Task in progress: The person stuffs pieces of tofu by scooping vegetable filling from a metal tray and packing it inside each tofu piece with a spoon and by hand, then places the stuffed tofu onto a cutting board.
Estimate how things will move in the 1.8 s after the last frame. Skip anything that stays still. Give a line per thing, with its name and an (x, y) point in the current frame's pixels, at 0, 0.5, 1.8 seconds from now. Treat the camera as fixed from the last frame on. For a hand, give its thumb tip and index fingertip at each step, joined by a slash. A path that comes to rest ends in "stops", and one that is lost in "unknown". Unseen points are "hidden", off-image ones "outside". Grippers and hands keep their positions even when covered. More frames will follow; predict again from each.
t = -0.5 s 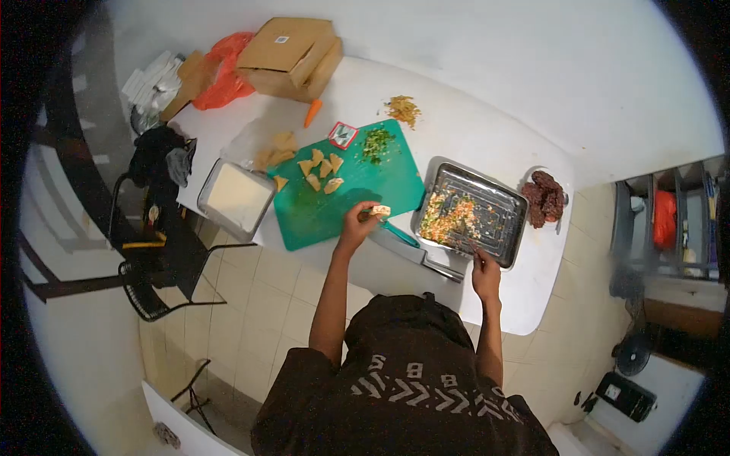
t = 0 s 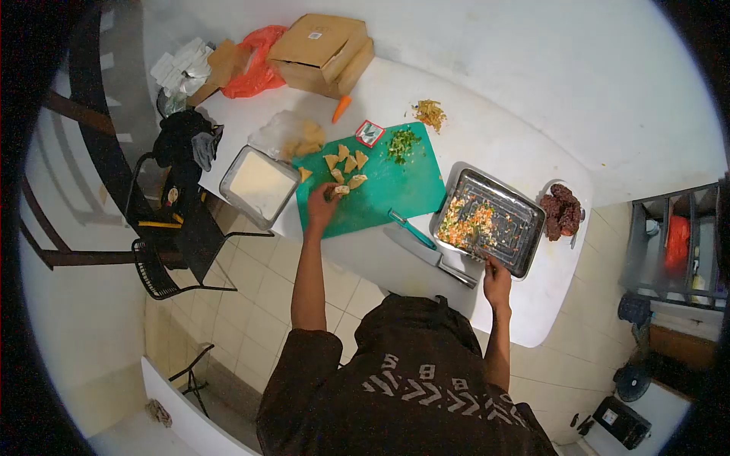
metal spoon: (480, 250) (483, 255) (467, 240)
left hand: (341, 195)/(338, 185) (342, 203)/(339, 189) (441, 245)/(447, 222)
right hand: (489, 263)/(488, 256) (493, 268)/(493, 257) (472, 249)/(473, 246)

